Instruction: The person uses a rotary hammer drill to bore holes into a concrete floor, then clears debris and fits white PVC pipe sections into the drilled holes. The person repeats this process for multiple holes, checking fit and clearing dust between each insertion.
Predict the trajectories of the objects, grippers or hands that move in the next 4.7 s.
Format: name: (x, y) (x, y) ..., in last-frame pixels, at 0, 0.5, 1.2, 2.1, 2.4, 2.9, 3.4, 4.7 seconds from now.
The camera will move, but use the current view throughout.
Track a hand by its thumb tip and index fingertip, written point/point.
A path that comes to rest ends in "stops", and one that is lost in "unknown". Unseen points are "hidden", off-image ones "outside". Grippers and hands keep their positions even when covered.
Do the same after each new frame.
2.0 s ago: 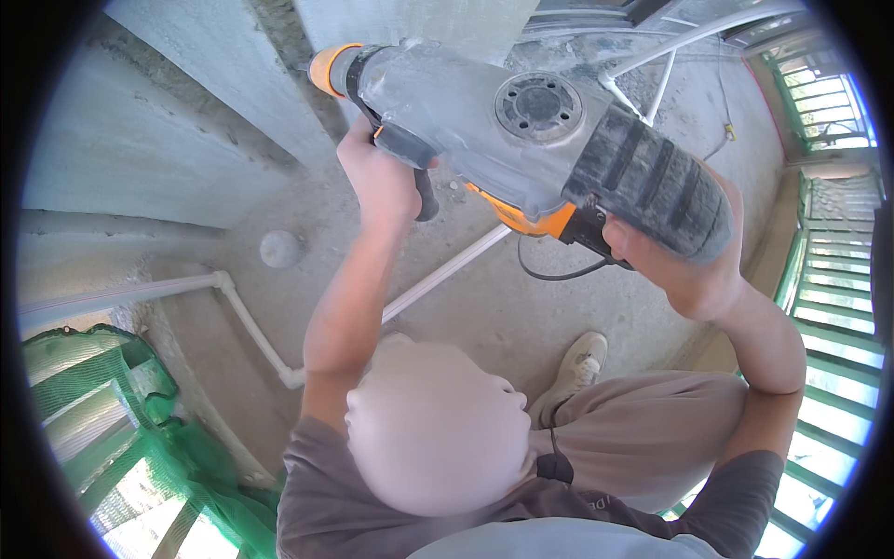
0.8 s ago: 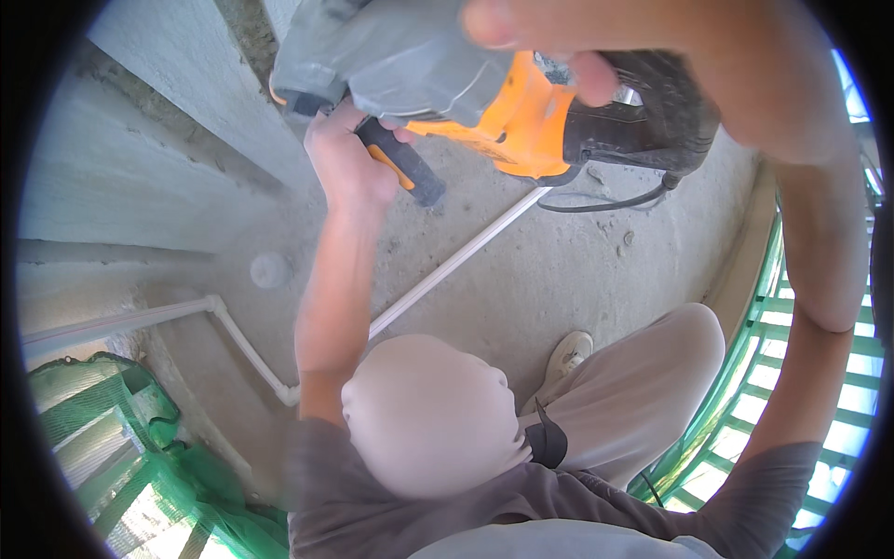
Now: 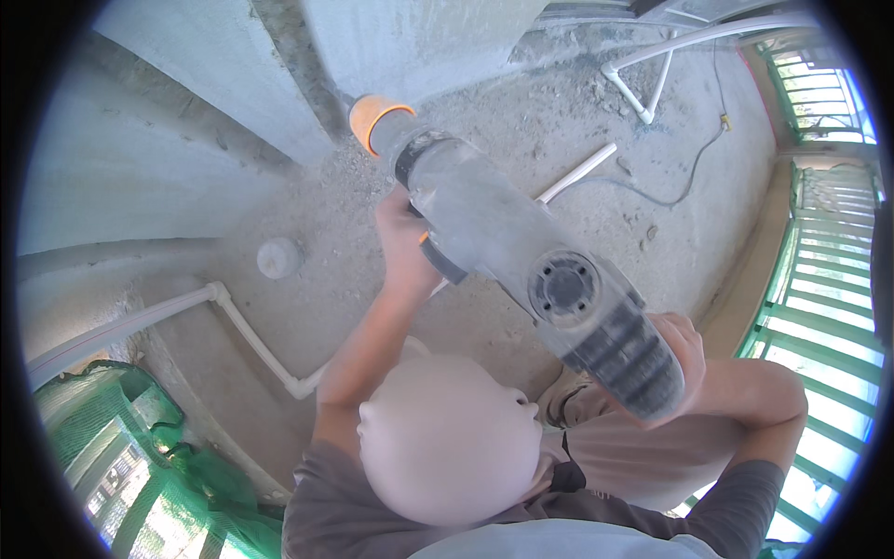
grey and orange rotary hammer drill: (520, 254) (494, 232) (451, 202) (450, 199) (463, 251) (408, 201) (502, 215) (426, 146)
left hand: (462, 203)/(452, 180) (455, 155)/(408, 125) (396, 147)/(393, 129) (400, 161)/(394, 148) (398, 173)/(396, 160) (390, 150)/(395, 137) (427, 182)/(423, 179) (375, 137)/(367, 121)
right hand: (596, 385)/(610, 324) (589, 392)/(604, 327) (526, 330)/(534, 277) (507, 301)/(516, 258) (521, 378)/(532, 318) (435, 322)/(453, 232) (569, 306)/(570, 258) (446, 178)/(451, 136)

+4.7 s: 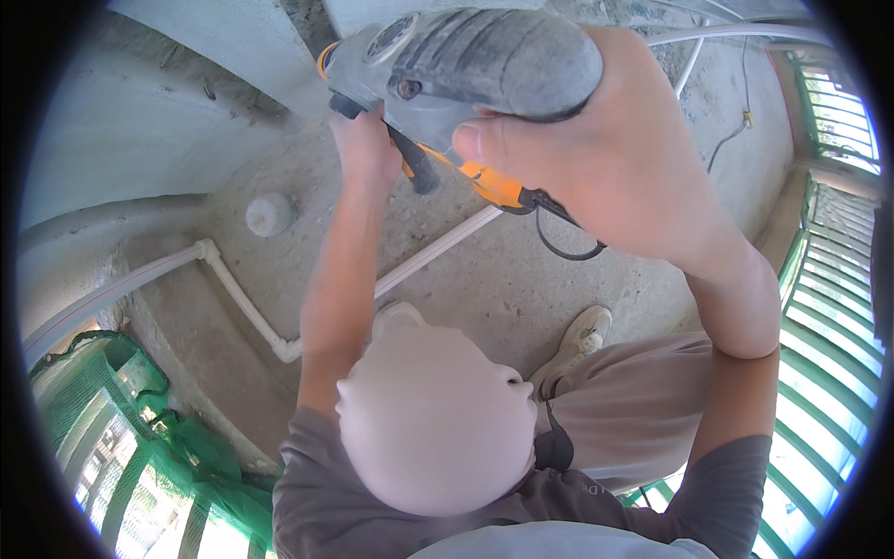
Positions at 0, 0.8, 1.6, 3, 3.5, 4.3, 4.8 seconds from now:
grey and orange rotary hammer drill: (436, 98) (438, 112) (500, 194) (477, 185) (457, 181) (443, 164) (431, 120)
left hand: (380, 87)/(372, 70) (371, 87)/(376, 73) (433, 172)/(432, 167) (417, 166)/(410, 166) (391, 144)/(394, 153) (368, 148)/(354, 130) (372, 107)/(374, 101)
right hand: (456, 133)/(467, 83) (432, 96)/(461, 113) (565, 241)/(567, 234) (545, 202)/(542, 197) (502, 231)/(504, 225) (492, 230)/(495, 195) (459, 148)/(480, 142)

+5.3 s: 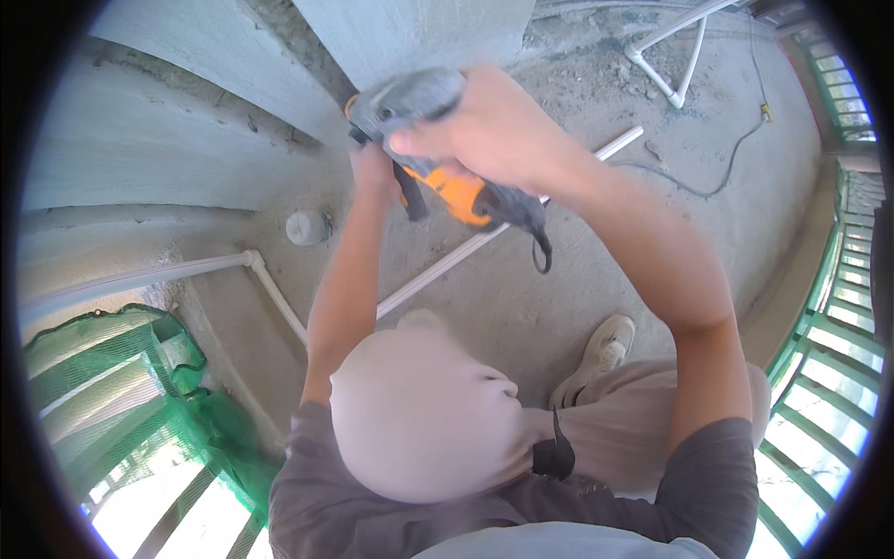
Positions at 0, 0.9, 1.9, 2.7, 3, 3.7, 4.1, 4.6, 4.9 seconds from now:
grey and orange rotary hammer drill: (426, 140) (443, 175) (459, 185) (444, 169) (429, 167) (415, 131) (465, 211) (427, 194) (410, 190)
left hand: (385, 126)/(392, 119) (407, 155)/(407, 152) (419, 156)/(419, 151) (420, 160)/(396, 149) (409, 162)/(385, 150) (401, 135)/(393, 118) (424, 189)/(425, 179) (402, 180)/(389, 157) (394, 174)/(385, 154)
right hand: (398, 129)/(433, 143) (469, 224)/(477, 202) (487, 248)/(490, 217) (449, 221)/(458, 189) (422, 217)/(429, 181) (396, 152)/(413, 129) (484, 263)/(494, 237) (416, 250)/(434, 222) (385, 250)/(408, 216)

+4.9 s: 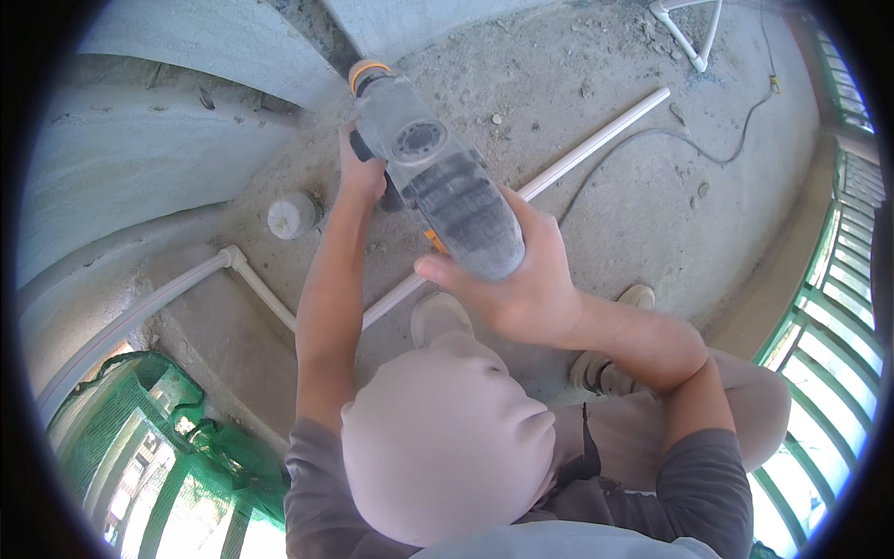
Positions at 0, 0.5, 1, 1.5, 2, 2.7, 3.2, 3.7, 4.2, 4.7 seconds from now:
grey and orange rotary hammer drill: (426, 161) (444, 137) (475, 153) (432, 82) (527, 193) (474, 164) (456, 132) (496, 173) (467, 167) (489, 178)
left hand: (392, 136)/(379, 111) (398, 112)/(399, 100) (409, 123)/(404, 112) (397, 81)/(387, 64) (449, 144)/(453, 148) (406, 117)/(413, 121) (394, 122)/(384, 104) (415, 147)/(417, 147) (393, 139)/(398, 144) (414, 154)/(406, 152)
right hand: (426, 266)/(447, 211) (469, 216)/(481, 180) (532, 237)/(537, 193) (429, 79)/(467, 75) (579, 272)/(578, 239) (519, 228)/(527, 206) (491, 187)/(501, 163) (560, 218)/(559, 207) (521, 213)/(522, 211) (558, 213)/(551, 205)

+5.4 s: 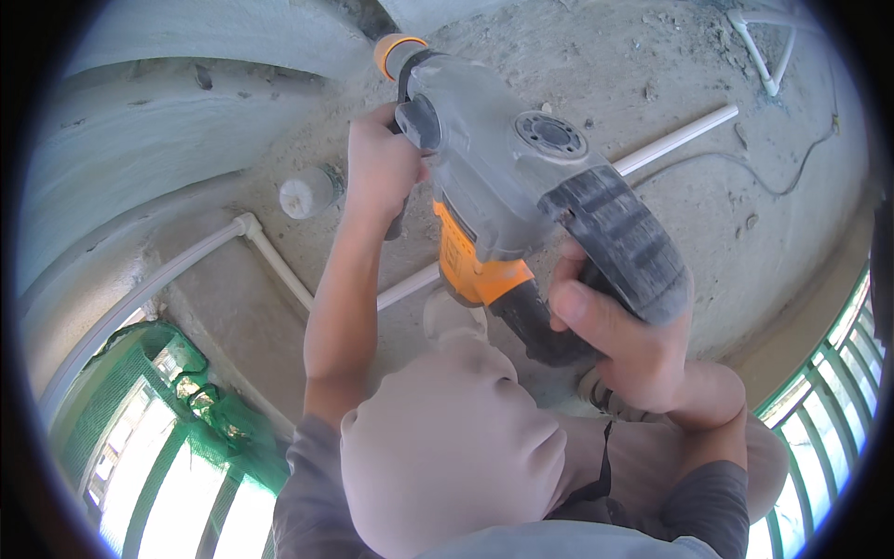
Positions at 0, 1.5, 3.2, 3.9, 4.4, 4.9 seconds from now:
grey and orange rotary hammer drill: (503, 179) (546, 161) (510, 165) (449, 133) (522, 202) (379, 169)
left hand: (424, 127)/(427, 131) (469, 120)/(451, 124) (434, 105)/(428, 105) (397, 60)/(415, 61) (453, 145)/(454, 129) (403, 134)/(409, 113)
right hand: (559, 293)/(562, 246) (624, 171)/(618, 183) (547, 252)/(553, 239) (305, 171)/(422, 194) (513, 391)/(540, 328) (314, 337)/(366, 252)

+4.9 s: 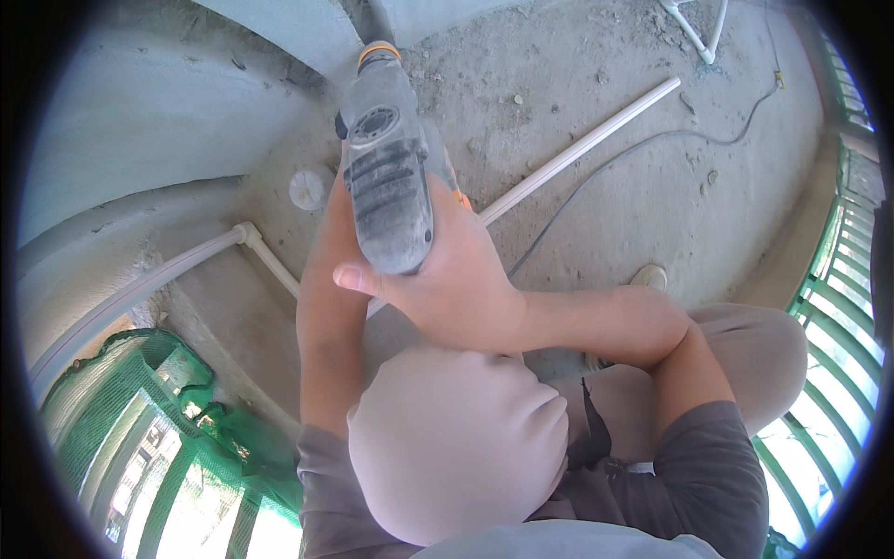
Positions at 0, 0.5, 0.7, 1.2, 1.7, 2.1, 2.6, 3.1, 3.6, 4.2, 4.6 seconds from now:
grey and orange rotary hammer drill: (388, 151) (428, 115) (455, 134) (504, 148) (674, 190) (643, 192) (630, 193) (634, 191) (635, 188) (645, 188) (655, 193)
left hand: (396, 133)/(400, 115) (393, 93)/(405, 86) (407, 109)/(414, 99) (440, 119)/(441, 118) (431, 66)/(387, 52) (404, 62)/(367, 47) (387, 68)/(363, 50) (433, 86)/(402, 65) (411, 70)/(393, 71) (488, 132)/(480, 128) (589, 182)/(574, 173)
right hand: (355, 277)/(398, 199) (411, 182)/(433, 158) (477, 222)/(493, 204) (565, 182)/(561, 173) (742, 193)/(727, 192) (702, 213)/(690, 208) (688, 205)/(677, 205) (690, 204)/(679, 205) (686, 202)/(678, 205) (705, 205)/(691, 208) (719, 271)/(709, 231)

